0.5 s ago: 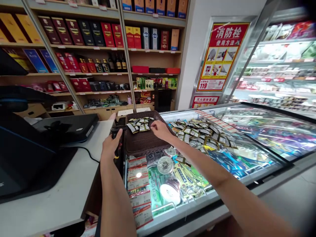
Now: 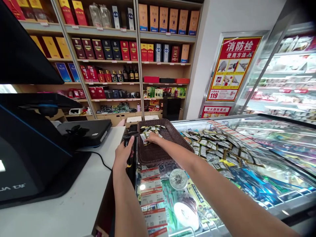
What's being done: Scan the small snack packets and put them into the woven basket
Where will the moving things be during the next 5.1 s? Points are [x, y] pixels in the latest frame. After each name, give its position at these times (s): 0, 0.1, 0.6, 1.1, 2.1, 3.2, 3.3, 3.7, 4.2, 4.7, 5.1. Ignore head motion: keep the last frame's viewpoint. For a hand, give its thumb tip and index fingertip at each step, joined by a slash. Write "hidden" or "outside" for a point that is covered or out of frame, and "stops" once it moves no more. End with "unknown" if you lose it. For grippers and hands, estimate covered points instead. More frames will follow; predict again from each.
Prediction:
black handheld barcode scanner: [129, 140] [129, 138] [152, 134] [184, 139] [189, 144] [133, 138] [133, 138] [141, 136] [181, 138] [189, 140] [188, 140]
small gold-edged snack packet: [145, 138] [147, 138] [196, 139] [202, 146] [203, 147] hidden hidden hidden hidden hidden hidden
small gold-edged snack packet: hidden hidden hidden hidden hidden hidden hidden [173, 128] [188, 136] [205, 145] [204, 145]
left hand: [135, 136]/[133, 145] [135, 136]/[134, 144] [158, 134]/[153, 142] [189, 143]/[180, 148] [195, 146]/[184, 152] [141, 137]/[137, 146] [141, 136]/[138, 146] [148, 135]/[144, 144] [186, 140]/[178, 147] [196, 143]/[186, 149] [195, 142]/[185, 149]
right hand: [144, 141]/[147, 137] [148, 141]/[151, 137] [197, 139]/[202, 136] [211, 140]/[206, 141] [213, 140]/[209, 140] unknown

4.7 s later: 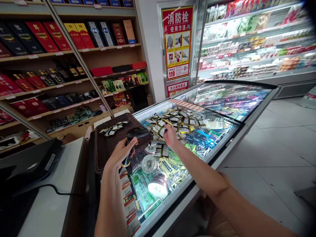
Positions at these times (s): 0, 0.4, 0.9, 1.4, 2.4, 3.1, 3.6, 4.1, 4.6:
black handheld barcode scanner: [135, 136] [135, 136] [134, 136] [105, 140] [73, 156] [103, 140] [118, 138] [128, 142] [120, 140]
small gold-edged snack packet: [160, 130] [160, 130] [162, 129] [181, 124] hidden hidden hidden hidden hidden
small gold-edged snack packet: hidden hidden hidden hidden hidden [145, 132] [149, 134] [154, 134] [183, 120]
left hand: [139, 137]/[137, 144] [138, 137]/[137, 145] [138, 136]/[136, 144] [109, 139]/[110, 147] [76, 153]/[85, 161] [106, 138]/[111, 146] [122, 136]/[123, 144] [131, 143]/[129, 151] [122, 143]/[121, 150]
right hand: [164, 124]/[167, 123] [164, 124]/[167, 123] [166, 124]/[170, 122] [178, 127]/[180, 121] unknown

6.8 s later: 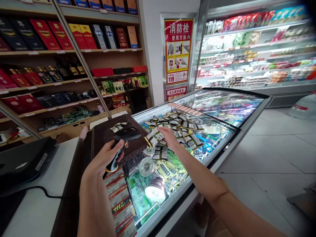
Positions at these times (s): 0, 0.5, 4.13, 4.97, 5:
black handheld barcode scanner: [123, 138] [139, 139] [132, 134] [75, 148] [74, 148]
small gold-edged snack packet: hidden hidden [126, 125] [115, 130] [115, 130]
left hand: [127, 139]/[126, 148] [142, 144]/[137, 152] [137, 136]/[134, 146] [83, 145]/[85, 155] [82, 145]/[85, 156]
right hand: [157, 127]/[158, 132] [159, 126]/[160, 131] [162, 125]/[162, 124] [131, 130]/[130, 125] [128, 131]/[127, 126]

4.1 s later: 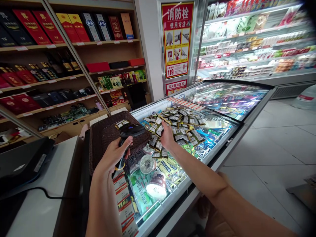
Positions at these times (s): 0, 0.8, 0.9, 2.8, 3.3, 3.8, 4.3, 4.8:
black handheld barcode scanner: [129, 134] [68, 150] [66, 151] [138, 135] [138, 134] [137, 135] [133, 134] [130, 134]
small gold-edged snack packet: [122, 124] [110, 129] [111, 129] [163, 128] [162, 128] [163, 129] [183, 115] [185, 119]
left hand: [134, 136]/[132, 145] [76, 147]/[81, 157] [75, 148]/[80, 158] [141, 137]/[137, 145] [142, 137]/[137, 145] [141, 137]/[137, 146] [139, 135]/[135, 144] [137, 135]/[132, 143]
right hand: [161, 121]/[161, 120] [129, 128]/[128, 123] [125, 129]/[124, 124] [163, 122]/[162, 121] [163, 122]/[162, 122] [164, 122]/[166, 121] [179, 115]/[181, 113] [180, 119]/[184, 118]

